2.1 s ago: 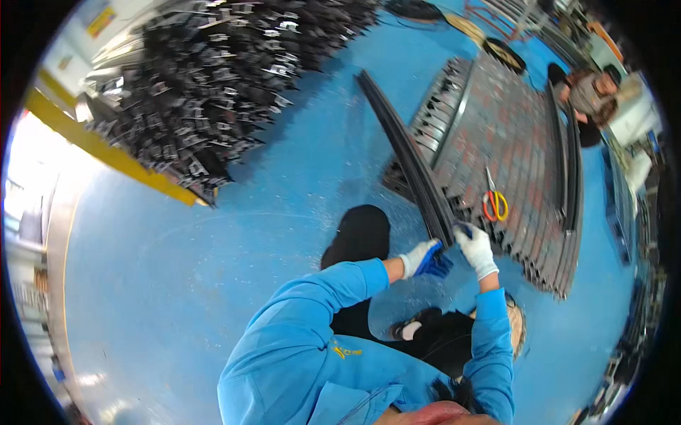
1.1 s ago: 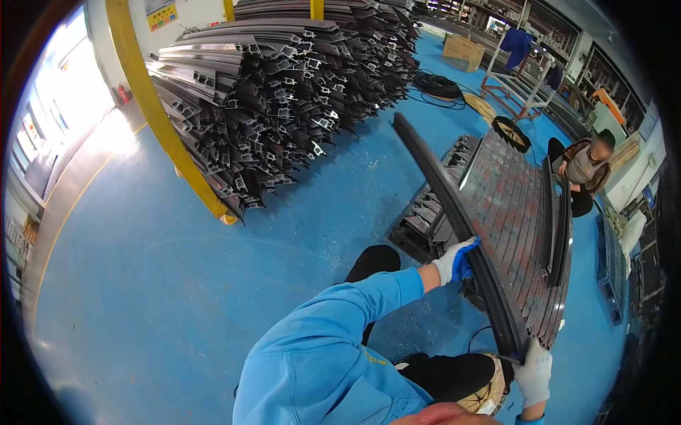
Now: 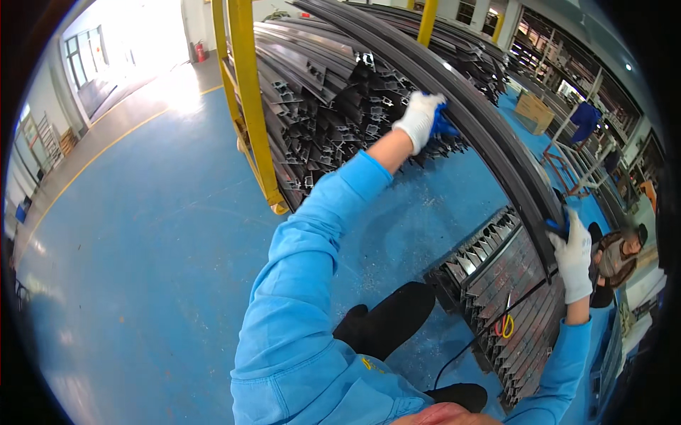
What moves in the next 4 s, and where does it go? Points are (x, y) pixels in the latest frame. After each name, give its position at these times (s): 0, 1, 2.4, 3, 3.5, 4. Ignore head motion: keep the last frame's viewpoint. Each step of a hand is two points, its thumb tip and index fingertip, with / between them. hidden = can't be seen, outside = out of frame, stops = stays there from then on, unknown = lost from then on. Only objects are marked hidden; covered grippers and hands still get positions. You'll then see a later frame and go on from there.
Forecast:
long dark metal profile: (458, 101) (336, 52) hidden hidden hidden hidden
dark metal profile with red-printed film: hidden hidden (525, 265) (515, 258) (503, 249) (505, 260)
black rubber seal strip: (473, 340) (435, 332) (466, 331) (467, 338) stops
left hand: (444, 97)/(446, 97) (361, 93)/(366, 81) (471, 298)/(463, 292) (457, 288)/(450, 287) (444, 272)/(438, 268) (448, 285)/(442, 275)
right hand: (555, 237)/(566, 205) (553, 239)/(560, 230) (504, 334)/(507, 334) (481, 322)/(486, 318) (488, 326)/(492, 323) (492, 320)/(494, 319)

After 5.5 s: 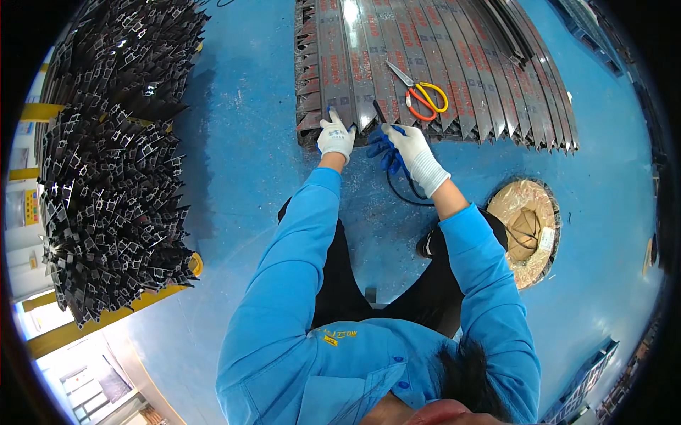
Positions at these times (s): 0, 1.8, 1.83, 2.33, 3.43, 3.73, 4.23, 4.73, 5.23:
dark metal profile with red-printed film: (333, 48) (329, 66) (329, 66) (329, 66) (332, 53) (331, 48) (324, 45) (336, 79) (333, 108)
grooved dark metal profile: hidden hidden hidden hidden hidden hidden (343, 47) (345, 78) (347, 108)
black rubber seal strip: (392, 187) (382, 183) (382, 183) (381, 183) (386, 183) (389, 182) (393, 182) (436, 167) (408, 156)
left hand: (352, 128)/(328, 110) (376, 108)/(383, 106) (376, 108)/(383, 106) (372, 108)/(378, 106) (346, 131)/(335, 108) (345, 127)/(335, 105) (339, 129)/(320, 108) (357, 199)/(338, 172) (360, 234)/(333, 211)
right hand: (384, 129)/(383, 138) (389, 131)/(386, 126) (389, 131)/(387, 126) (390, 130)/(389, 125) (389, 132)/(384, 132) (388, 133)/(385, 132) (389, 128)/(388, 128) (363, 148)/(372, 148) (342, 196)/(348, 191)

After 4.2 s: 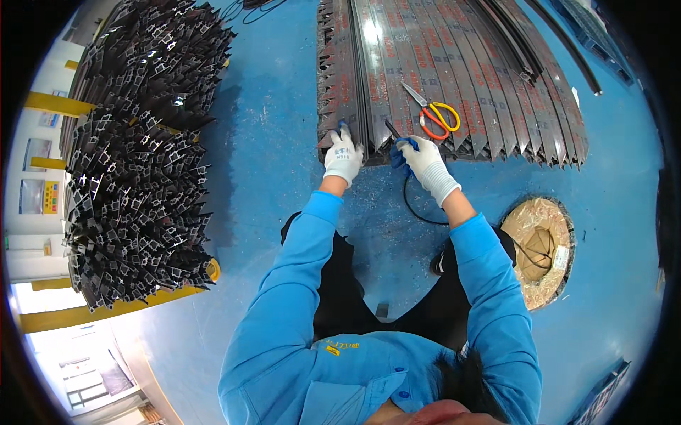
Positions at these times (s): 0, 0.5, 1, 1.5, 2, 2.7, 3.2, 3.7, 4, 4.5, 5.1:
dark metal profile with red-printed film: (345, 66) (355, 99) (352, 127) (346, 145) (344, 143) (308, 177) (316, 180) (340, 192) (343, 191) (345, 192) (349, 192)
grooved dark metal profile: (361, 69) (363, 99) (365, 125) (362, 143) (358, 124) (344, 87) (351, 131) stops
black rubber seal strip: (406, 199) (450, 185) (423, 174) (421, 185) (430, 189) (422, 197) (394, 212) (414, 219) (411, 219) (415, 216) (417, 215)
left hand: (358, 147)/(341, 127) (373, 214)/(356, 188) (375, 249)/(350, 225) (371, 251)/(337, 220) (371, 232)/(355, 207) (332, 221)/(347, 210) (341, 207)/(359, 203) (355, 213)/(373, 204) (358, 212)/(373, 205) stops
right hand: (404, 146)/(403, 147) (380, 166)/(389, 167) (359, 211)/(365, 207) (348, 210)/(354, 204) (343, 200)/(353, 192) (336, 194)/(348, 184) (407, 204)/(408, 195) (407, 266)/(402, 268) (406, 268)/(403, 272) (408, 270)/(421, 263) (409, 268)/(422, 261)

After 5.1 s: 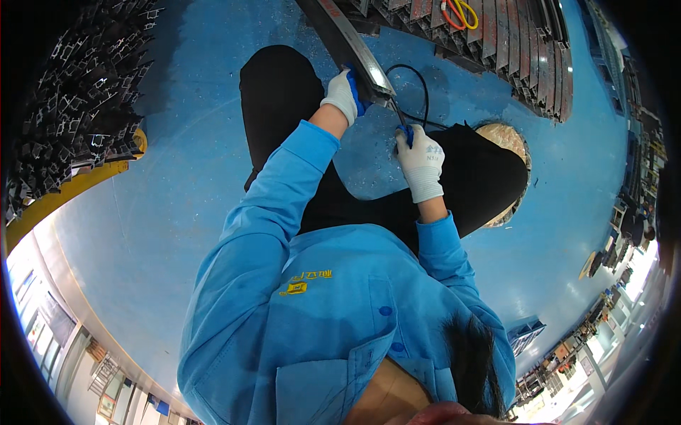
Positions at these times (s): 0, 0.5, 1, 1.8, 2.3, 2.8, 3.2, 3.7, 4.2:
dark metal profile with red-printed film: (343, 40) (338, 39) (332, 13) (332, 11) stops
black rubber seal strip: (421, 81) (418, 78) (388, 92) (377, 95) (379, 99) (383, 107) stops
left hand: (347, 67)/(362, 68) (347, 63)/(362, 61) (343, 32)/(366, 27) unknown
right hand: (400, 133)/(412, 131) (407, 125)/(397, 132) (409, 97)/(403, 107) (412, 88)/(407, 98) (408, 81)/(402, 89) (403, 92)/(403, 98) (400, 76)/(403, 83) (406, 80)/(404, 86) (416, 94)/(418, 93)

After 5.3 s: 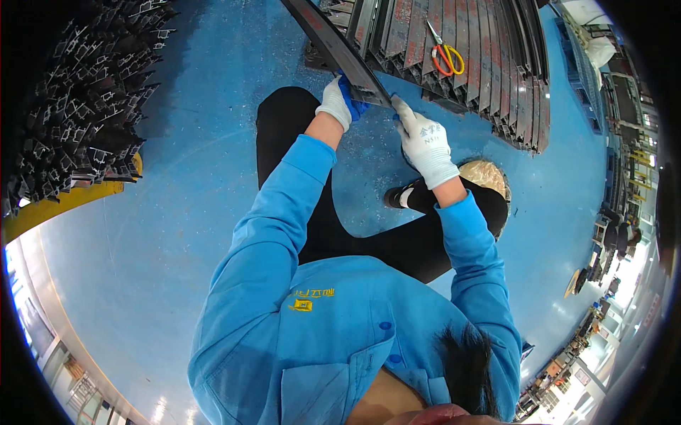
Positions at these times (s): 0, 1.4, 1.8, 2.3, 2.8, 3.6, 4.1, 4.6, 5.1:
dark metal profile with red-printed film: (332, 46) (338, 48) (337, 48) (335, 47) (337, 44) (334, 41) (339, 34) (344, 35) (348, 42)
black rubber seal strip: (392, 102) (385, 95) (386, 98) (383, 91) (401, 98) (461, 113) (516, 151) (546, 133) (482, 134)
left hand: (345, 73)/(357, 71) (346, 74)/(359, 71) (345, 73)/(359, 69) (344, 72)/(358, 68) (344, 69)/(362, 68) (334, 61)/(369, 55) (331, 60)/(369, 52) (356, 65)/(379, 63) (363, 69)/(381, 71)
right hand: (403, 128)/(400, 101) (409, 131)/(403, 104) (410, 134)/(404, 108) (405, 124)/(400, 99) (406, 121)/(406, 98) (501, 149)/(501, 150) (605, 211)/(606, 216) (552, 211)/(560, 210) (424, 109)/(420, 107)

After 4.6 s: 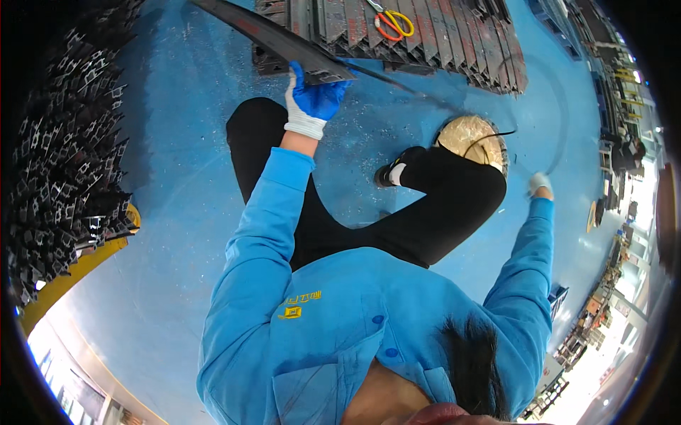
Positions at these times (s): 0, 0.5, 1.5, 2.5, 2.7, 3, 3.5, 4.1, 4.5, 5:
dark metal profile with red-printed film: (273, 38) (281, 42) (275, 48) (262, 46) (251, 42) stops
black rubber seal strip: (521, 69) (413, 94) stops
left hand: (295, 62)/(318, 52) (304, 63)/(324, 58) (305, 62)/(319, 64) (287, 66)/(303, 63) (278, 69)/(299, 63) (277, 70)/(301, 64) (280, 67)/(303, 64) (277, 71)/(299, 66) (281, 73)/(299, 70) (283, 80)/(301, 79)
right hand: (552, 151)/(560, 148) (381, 82)/(378, 81) (368, 107)/(357, 84) (352, 110)/(341, 84) (343, 109)/(332, 84) (340, 106)/(328, 82) (342, 103)/(328, 80) (341, 110)/(328, 88) (335, 106)/(324, 84) (341, 112)/(329, 91)

